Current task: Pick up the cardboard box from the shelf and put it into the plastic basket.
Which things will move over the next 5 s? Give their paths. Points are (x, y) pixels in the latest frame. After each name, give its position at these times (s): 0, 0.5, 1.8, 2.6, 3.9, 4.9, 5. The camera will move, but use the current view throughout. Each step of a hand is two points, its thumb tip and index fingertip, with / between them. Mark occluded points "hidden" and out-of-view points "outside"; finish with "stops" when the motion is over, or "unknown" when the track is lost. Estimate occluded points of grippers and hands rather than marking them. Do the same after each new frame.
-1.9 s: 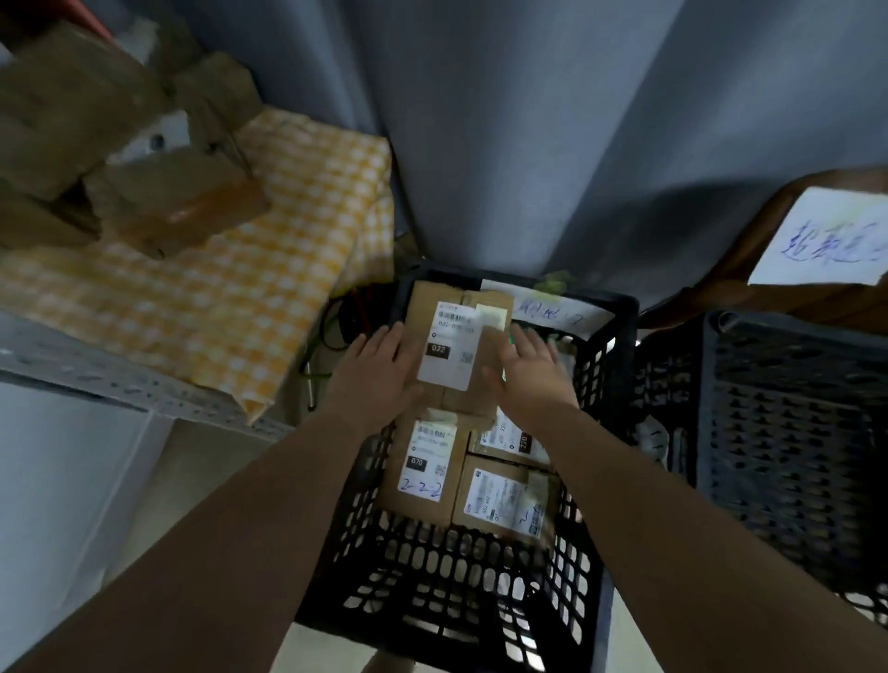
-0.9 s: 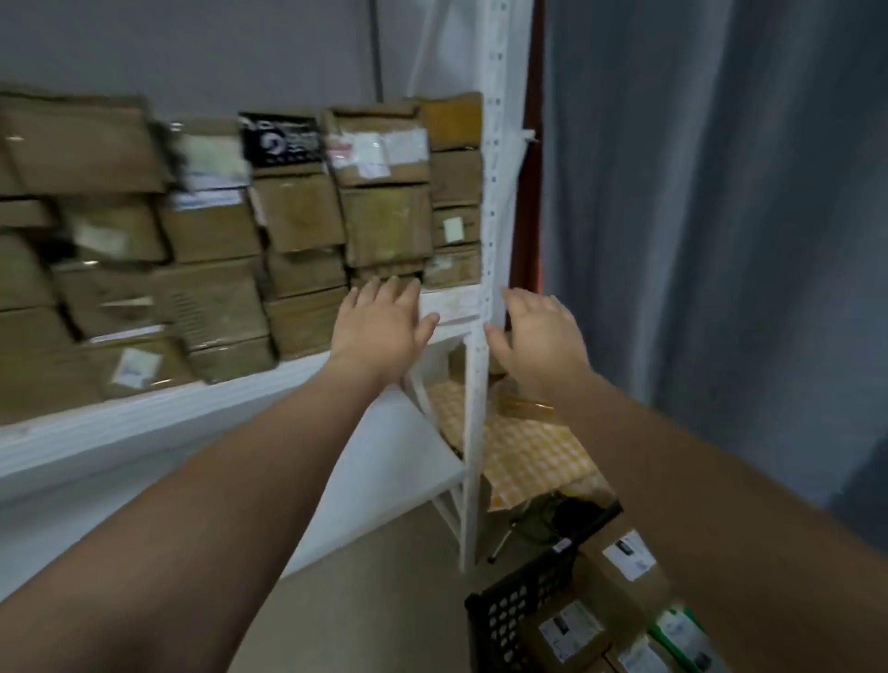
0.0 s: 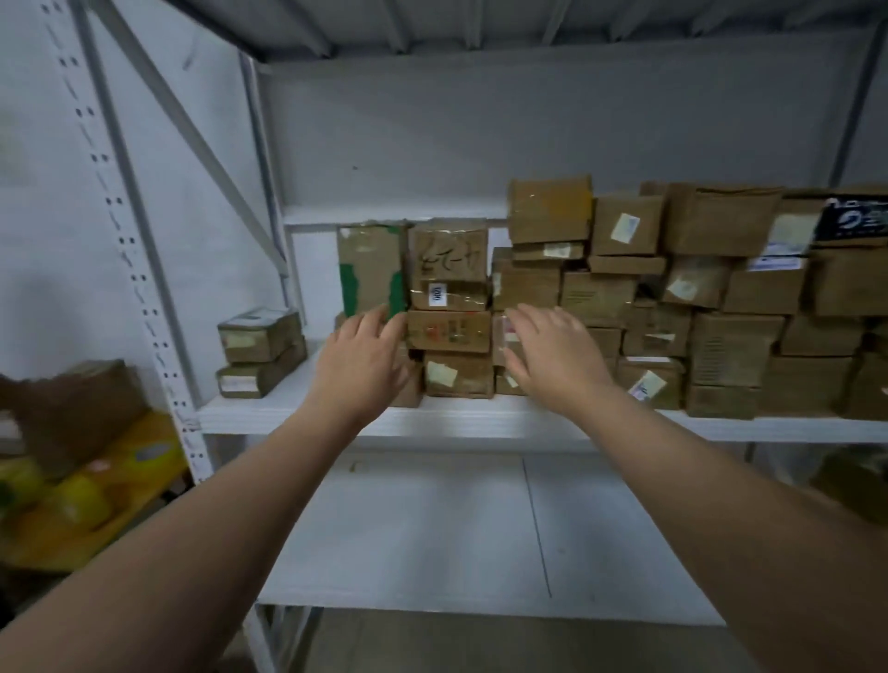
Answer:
cardboard box with green tape: (373, 269) (373, 269) (288, 213) (295, 238) (579, 451) outside outside
left hand: (410, 359)/(401, 306) (366, 283)/(360, 237) (240, 211)/(234, 205) (259, 270)/(249, 255) (486, 465)/(492, 434) outside outside
right hand: (502, 343)/(506, 305) (412, 267)/(411, 226) (307, 244)/(336, 240) (330, 270)/(346, 241) (627, 532)/(674, 506) outside outside

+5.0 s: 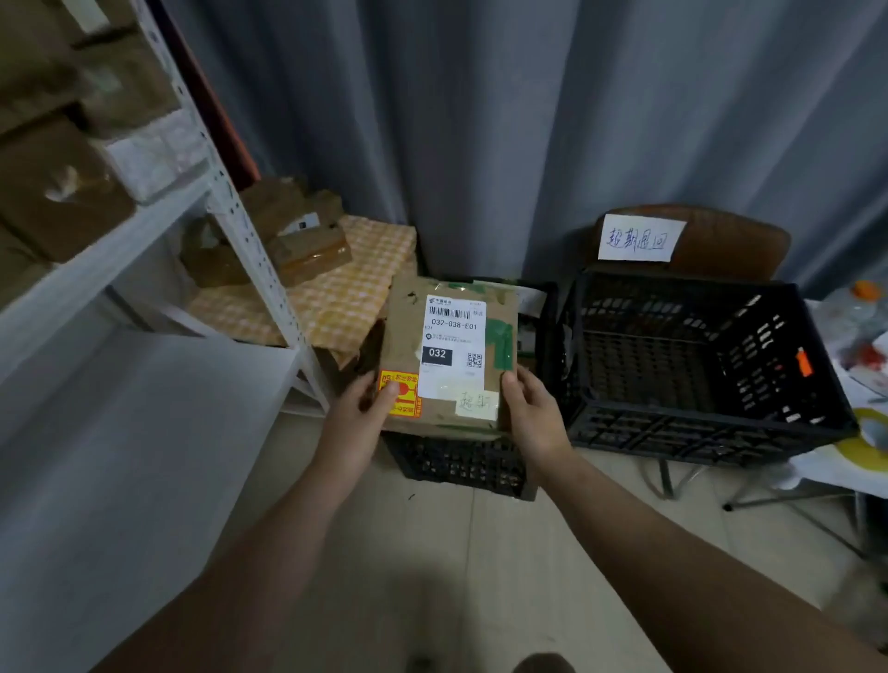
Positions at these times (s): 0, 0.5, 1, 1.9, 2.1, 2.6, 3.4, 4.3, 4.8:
cardboard box with green tape: (448, 355) (507, 339) (457, 374) (452, 378) (452, 376) (452, 376) hidden hidden hidden
left hand: (396, 381)/(403, 370) (472, 363)/(465, 344) (456, 403)/(435, 377) (426, 408)/(432, 383) (432, 388)/(432, 370) (424, 262)/(406, 237) outside unknown
right hand: (507, 372)/(504, 361) (540, 348)/(544, 341) (482, 383)/(485, 373) (471, 393)/(479, 383) (481, 374)/(486, 367) (457, 241)/(452, 231) outside unknown

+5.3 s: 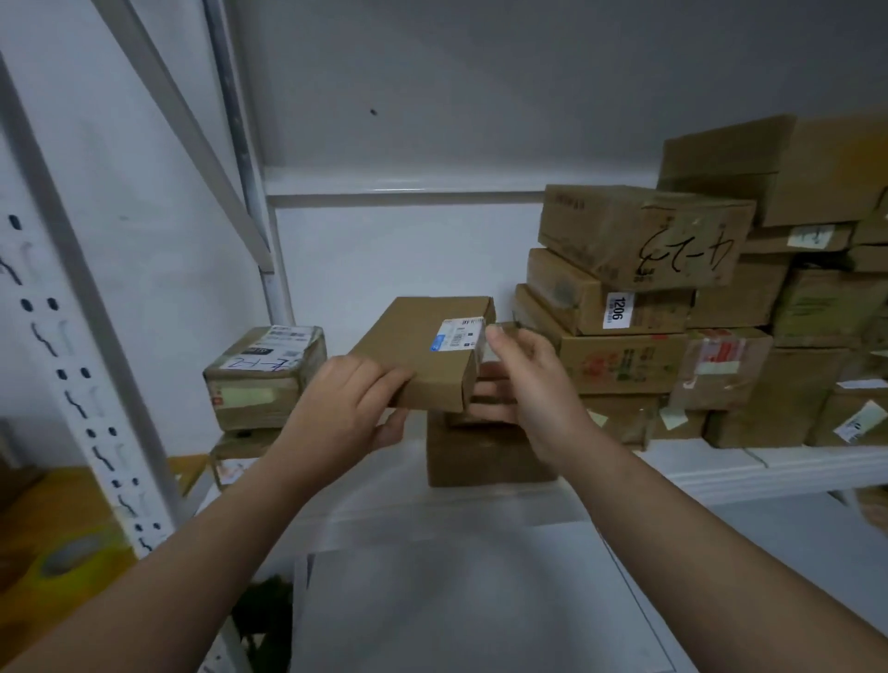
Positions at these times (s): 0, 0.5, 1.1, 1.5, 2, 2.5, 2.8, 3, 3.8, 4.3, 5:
flat box with blue-white label: (423, 350) (416, 301) (417, 307) (386, 354) (364, 406) (297, 378) (346, 377) (348, 416) (324, 433) (341, 474) (341, 474)
small box marked 4-1-6: (469, 415) (469, 415) (469, 415) (469, 415) (469, 415) (469, 415) (469, 415) (469, 415) (469, 415) (486, 365) (449, 311)
left hand: (404, 397)/(405, 364) (389, 429)/(383, 359) (345, 369)/(355, 323) (345, 380)/(306, 338) (306, 402)/(294, 360) (353, 461)/(343, 412) (372, 481)/(387, 414) (353, 523)/(392, 444) (392, 462)/(392, 427) (472, 388)/(465, 352) (394, 370)/(372, 328)
right hand: (482, 334)/(503, 327) (413, 361)/(459, 326) (512, 354)/(544, 331) (519, 303)/(538, 291) (496, 338)/(495, 324) (358, 388)/(372, 337) (403, 406)/(415, 372) (403, 438)/(413, 404) (448, 441)/(440, 432) (536, 398)/(543, 372) (472, 374)/(501, 343)

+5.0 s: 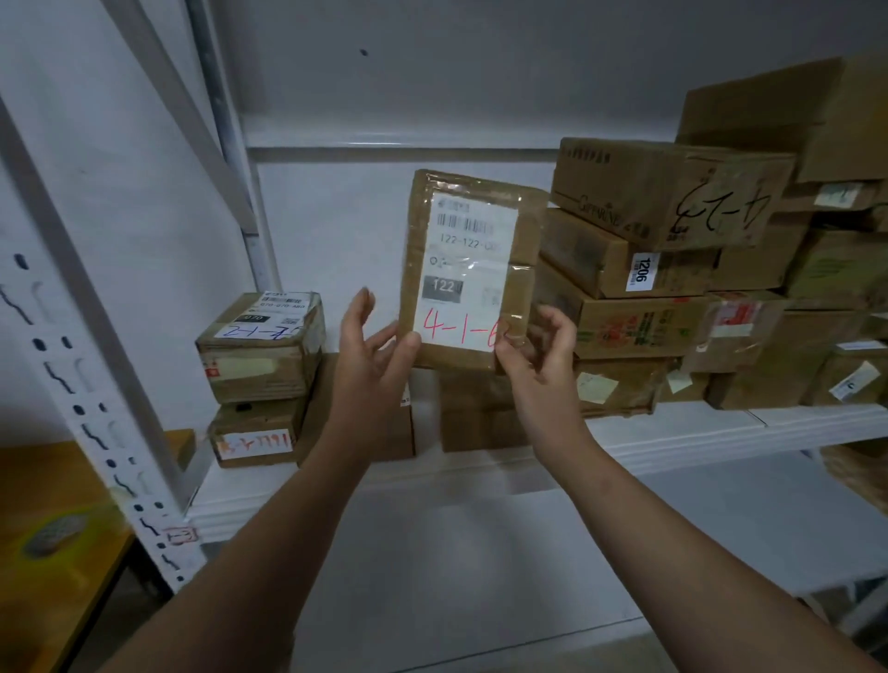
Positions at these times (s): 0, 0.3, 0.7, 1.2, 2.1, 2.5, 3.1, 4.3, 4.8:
small box marked 4-1-6: (470, 272) (445, 293) (415, 324) (385, 333) (341, 376) (356, 376) stops
wide cardboard box labeled 220: (480, 413) (480, 413) (480, 413) (480, 413) (480, 413) (480, 413) (494, 393) (709, 547) (584, 493)
left hand: (413, 336)/(386, 292) (394, 358)/(387, 306) (374, 387)/(366, 333) (351, 384)/(349, 334) (292, 355)/(274, 338) (329, 349)/(302, 332) (466, 522)/(486, 426) (582, 538)/(484, 465) (465, 484)/(374, 448)
right hand: (495, 339)/(525, 306) (505, 330)/(517, 297) (487, 352)/(501, 316) (430, 370)/(464, 322) (372, 397)/(376, 364) (398, 388)/(408, 341) (548, 488)/(531, 425) (826, 541)/(804, 499) (658, 482)/(700, 401)

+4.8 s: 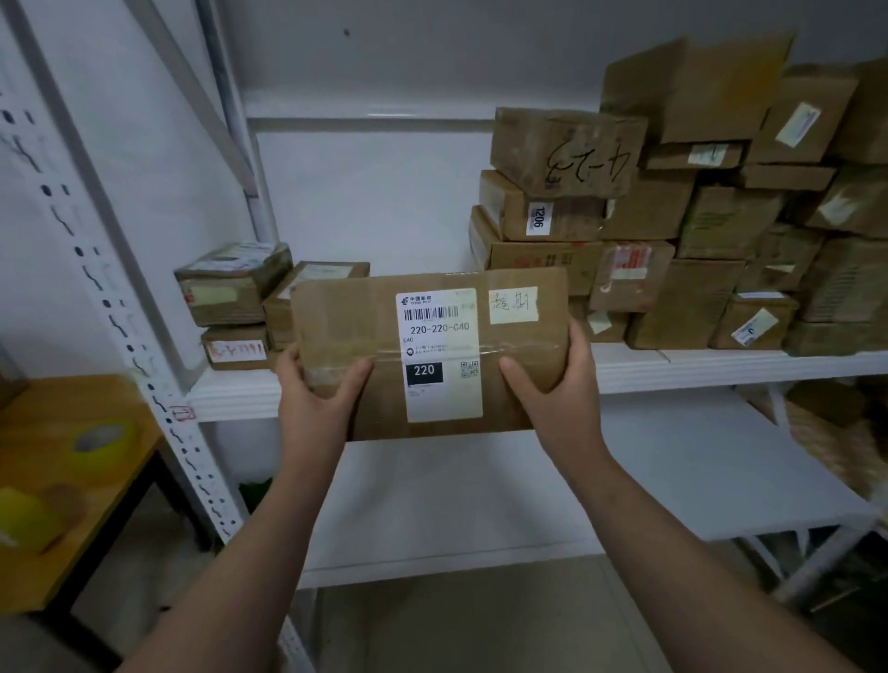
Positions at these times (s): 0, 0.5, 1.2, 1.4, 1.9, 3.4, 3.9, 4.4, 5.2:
wide cardboard box labeled 220: (431, 354) (454, 376) outside outside outside outside outside outside outside
left hand: (365, 358)/(307, 335) (390, 374)/(342, 348) (828, 491)/(765, 442) outside outside outside outside outside outside
right hand: (500, 359)/(553, 311) (519, 390)/(577, 350) outside outside outside outside outside outside outside

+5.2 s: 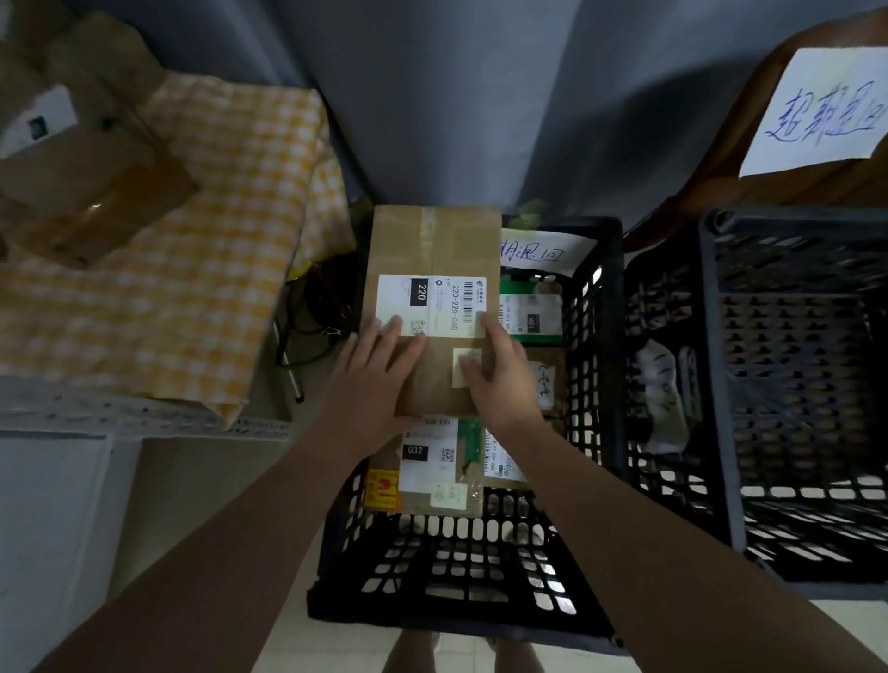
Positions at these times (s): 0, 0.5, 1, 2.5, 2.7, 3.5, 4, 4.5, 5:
left hand: (425, 415)/(420, 323) (422, 368)/(408, 301) unknown
right hand: (469, 352)/(483, 306) (483, 334)/(491, 281) (468, 192)/outside unknown

